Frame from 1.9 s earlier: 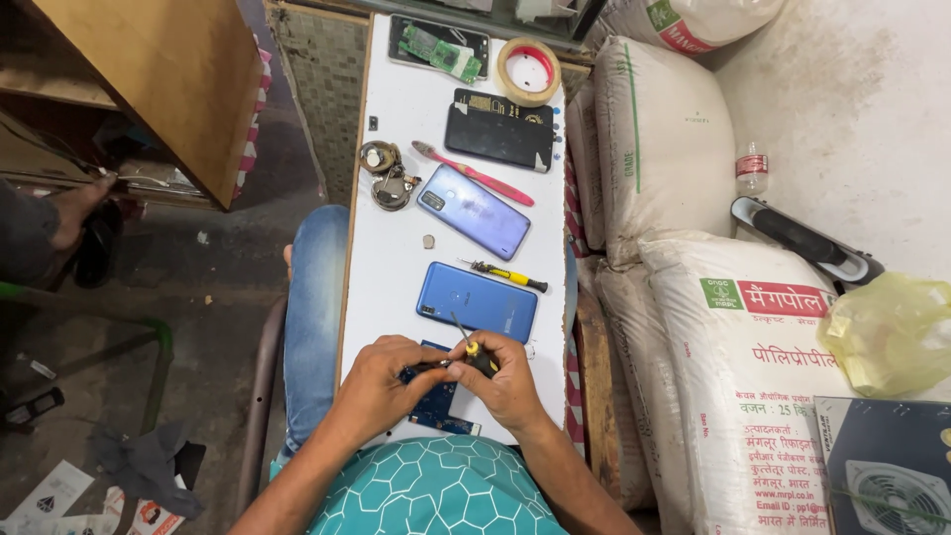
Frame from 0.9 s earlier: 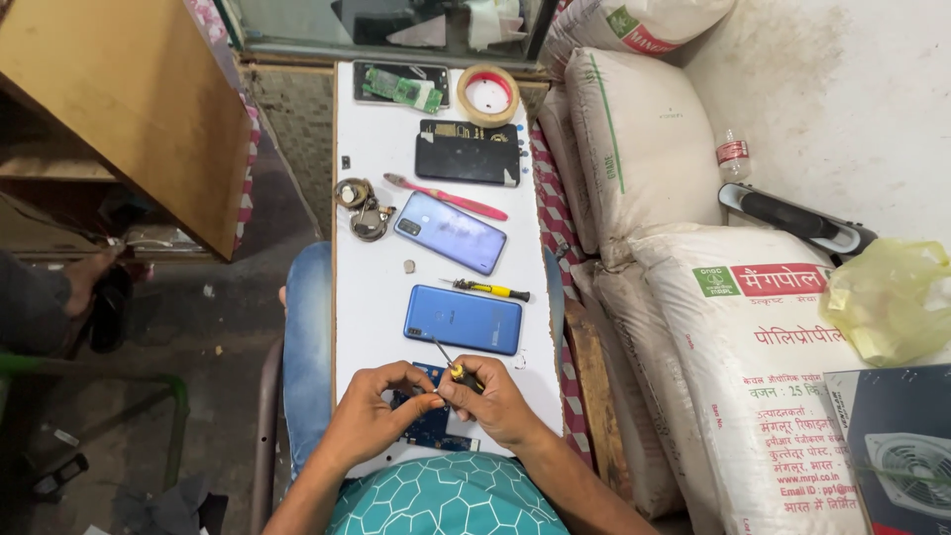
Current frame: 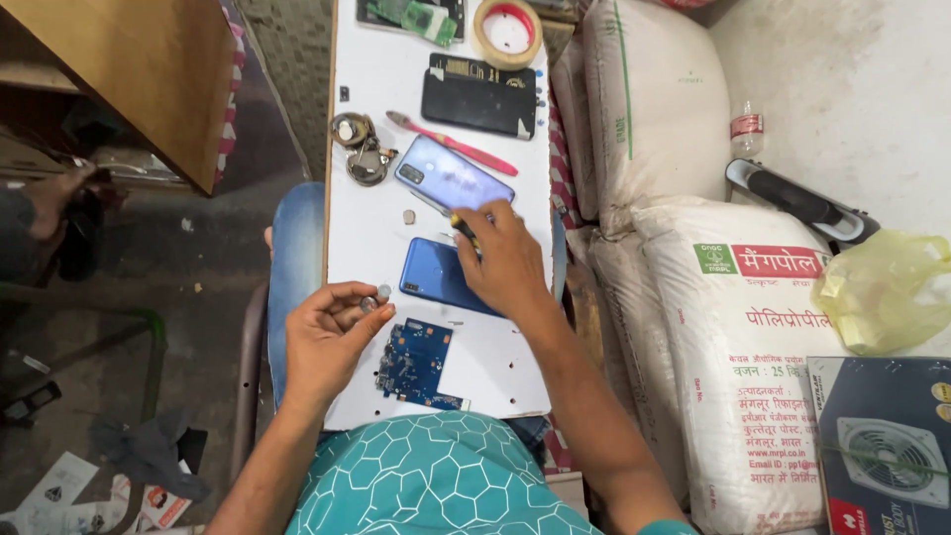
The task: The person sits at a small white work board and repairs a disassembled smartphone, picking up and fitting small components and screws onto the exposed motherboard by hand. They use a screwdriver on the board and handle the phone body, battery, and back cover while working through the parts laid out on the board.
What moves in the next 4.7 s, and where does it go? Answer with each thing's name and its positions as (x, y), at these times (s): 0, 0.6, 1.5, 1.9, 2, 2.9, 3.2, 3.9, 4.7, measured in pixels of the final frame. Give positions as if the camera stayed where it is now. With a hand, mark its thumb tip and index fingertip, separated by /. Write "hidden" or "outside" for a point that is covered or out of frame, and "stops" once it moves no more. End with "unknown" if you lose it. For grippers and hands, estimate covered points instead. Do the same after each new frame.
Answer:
black and yellow screwdriver: (459, 224) (422, 214) (429, 218) stops
small round metal component: (377, 296) (368, 297) (385, 262) (379, 250) (378, 250) (372, 299) (388, 306) (425, 325) (421, 314)
small thin metal blade: hidden hidden outside outside outside (466, 274) hidden hidden (446, 322)
left hand: (385, 313)/(375, 291) (377, 314)/(366, 291) (393, 274)/(388, 257) (388, 261)/(383, 247) (386, 262)/(382, 247) (382, 301)/(378, 294) (395, 312)/(393, 298) (427, 336)/(429, 318) (421, 325)/(416, 287)
right hand: (461, 243)/(458, 220) (424, 230)/(423, 200) outside outside outside (470, 288)/(465, 277) (473, 322)/(472, 301) (471, 322)/(468, 308) (455, 323)/(454, 318)

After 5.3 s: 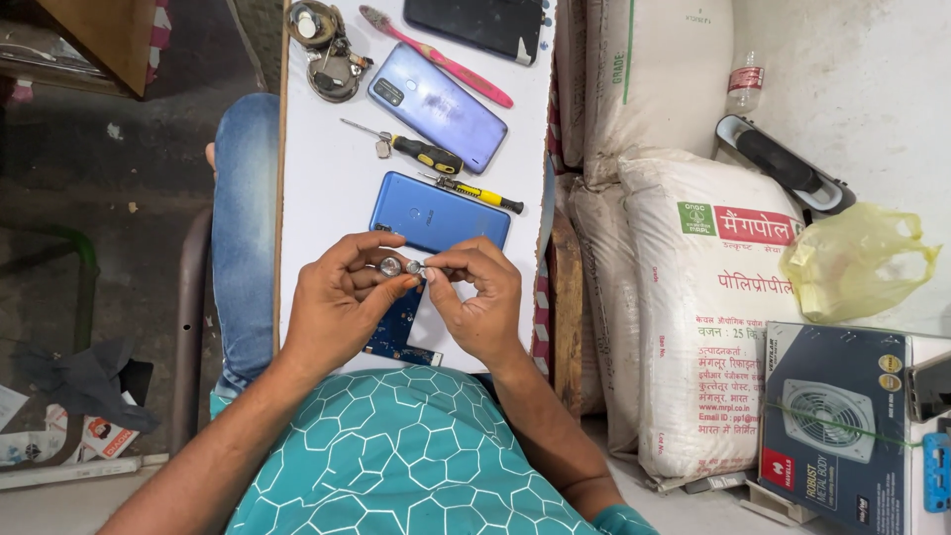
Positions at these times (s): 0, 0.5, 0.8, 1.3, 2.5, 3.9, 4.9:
left hand: (407, 281)/(402, 241) (403, 278)/(404, 257) (401, 277)/(399, 257) (402, 278)/(396, 264) (403, 280)/(402, 263) (394, 309)/(395, 299) (396, 272)/(397, 250)
right hand: (428, 271)/(430, 261) (435, 269)/(435, 262) (428, 270)/(430, 263) (418, 273)/(422, 266) (415, 276)/(416, 267) (410, 287)/(411, 282) (428, 258)/(426, 247)

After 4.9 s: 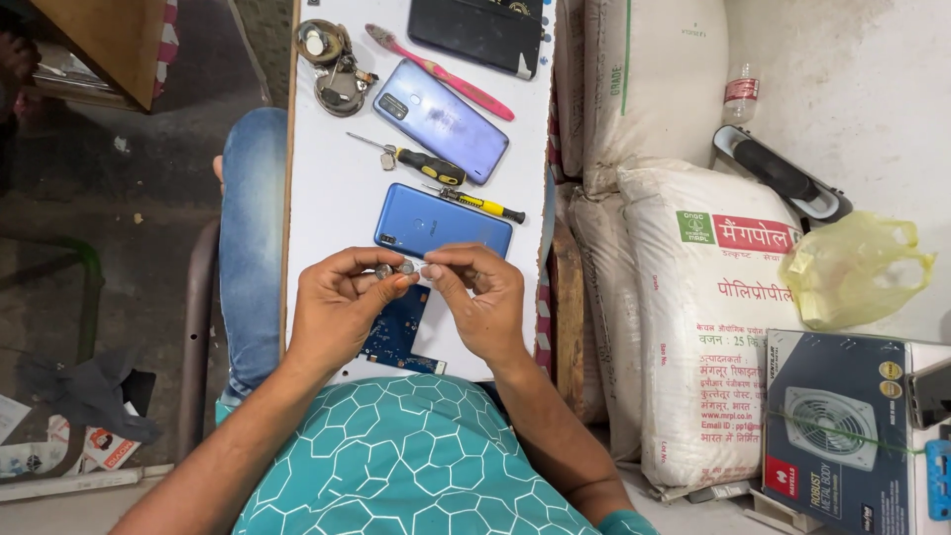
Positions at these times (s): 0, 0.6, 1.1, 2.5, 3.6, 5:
small round metal component: (398, 269) (403, 267) (409, 276) (416, 274) (407, 257) (417, 287)
left hand: (402, 281)/(403, 260) (403, 284)/(404, 259) (410, 286)/(412, 263) (417, 286)/(420, 269) (407, 267)/(406, 246) (410, 293)/(414, 276)
right hand: (433, 268)/(431, 256) (425, 277)/(426, 264) (428, 284)/(430, 272) (433, 286)/(431, 283) (429, 265)/(430, 254) (427, 291)/(425, 285)

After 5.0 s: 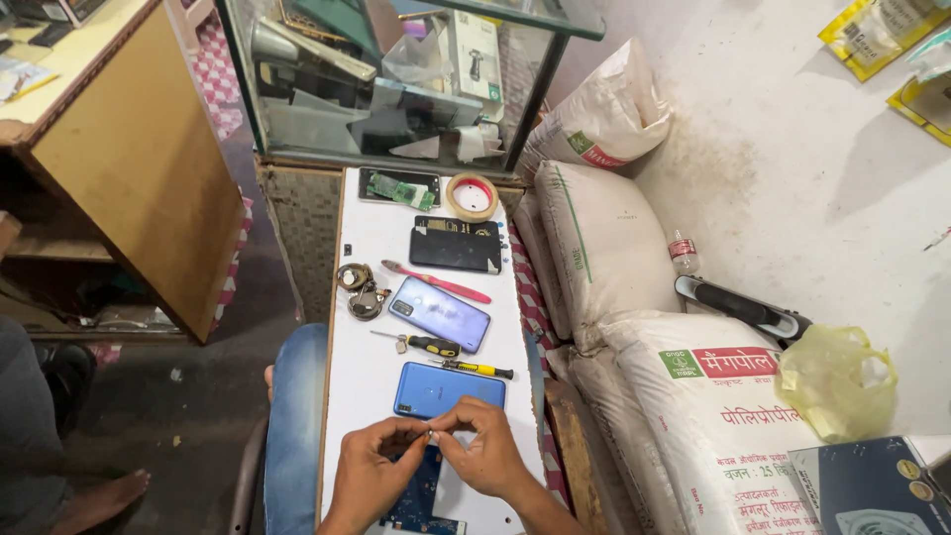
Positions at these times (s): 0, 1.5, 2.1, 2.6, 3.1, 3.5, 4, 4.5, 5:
small round metal component: (428, 434) (435, 421) (424, 416) (421, 415) stops
left hand: (424, 440)/(425, 427) (429, 432)/(431, 417) (424, 427)/(425, 409) (421, 426)/(421, 407) (424, 428)/(425, 410) (422, 431)/(424, 416) stops
right hand: (436, 434)/(434, 430) (450, 425)/(450, 420) (445, 413)/(443, 410) (444, 415)/(441, 411) (442, 422)/(444, 415) (439, 425)/(441, 417) (446, 419)/(444, 413) stops

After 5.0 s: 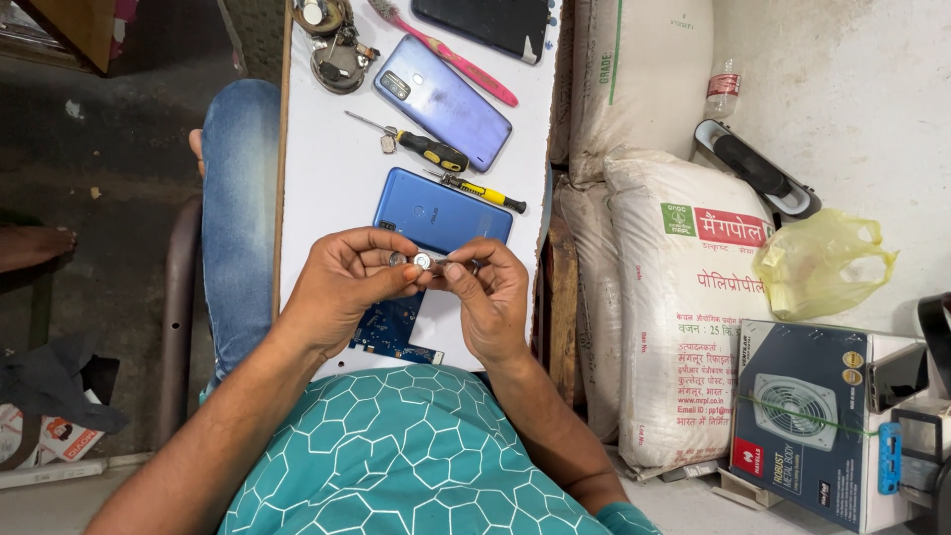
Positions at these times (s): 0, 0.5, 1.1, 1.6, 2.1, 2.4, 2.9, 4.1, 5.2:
small thin metal blade: (440, 262) (442, 262) (445, 260) (452, 255) (446, 264) (463, 268) (455, 270) (444, 270) (440, 263)
left hand: (411, 266)/(415, 251) (415, 270)/(419, 247) (417, 273)/(418, 241) (420, 275)/(423, 250) (422, 282)/(424, 263) (417, 276)/(417, 258) (403, 266)/(412, 255) (412, 267)/(418, 246) (418, 271)/(422, 253)
right hand: (453, 268)/(452, 258) (459, 263)/(457, 255) (465, 262)/(461, 250) (463, 263)/(461, 243) (456, 271)/(461, 262) (471, 274)/(472, 264) (469, 278)/(464, 263) (452, 275)/(459, 240) (444, 271)/(442, 260)

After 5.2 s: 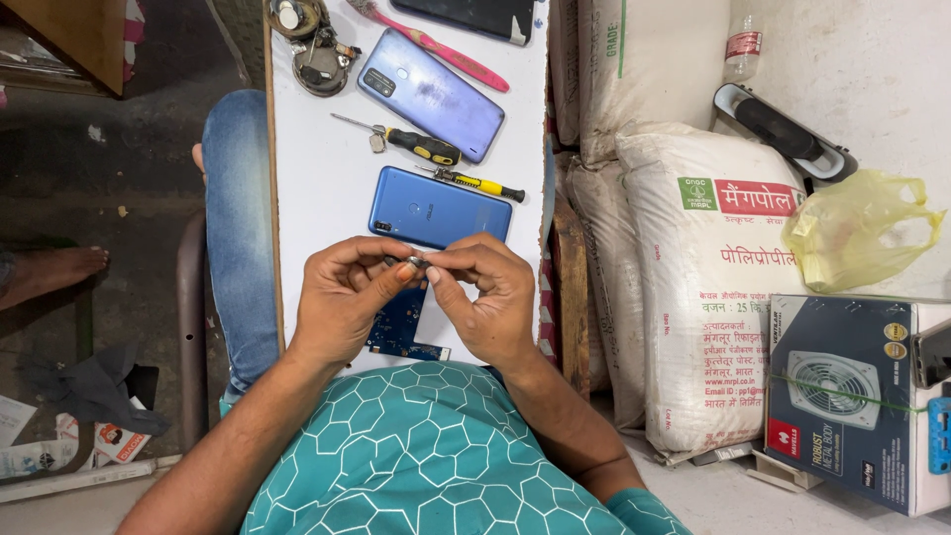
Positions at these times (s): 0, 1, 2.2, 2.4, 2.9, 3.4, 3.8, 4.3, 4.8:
small thin metal blade: (425, 263) hidden hidden (441, 257) (439, 269) (432, 281) (439, 276) (439, 260) (435, 259)
left hand: (406, 272)/(409, 254) (407, 276)/(408, 262) (410, 276)/(409, 260) (405, 267)/(405, 244) (392, 262)/(404, 243) (379, 249)/(400, 245) (398, 261)/(404, 244) (423, 295)/(428, 256) (412, 279)/(413, 253)
right hand: (430, 271)/(427, 260) (423, 276)/(421, 261) (433, 277)/(428, 264) (447, 263)/(444, 246) (455, 260)/(452, 252) (444, 270)/(439, 261) (457, 267)/(455, 251) (451, 269)/(438, 271) (441, 264)/(441, 266)

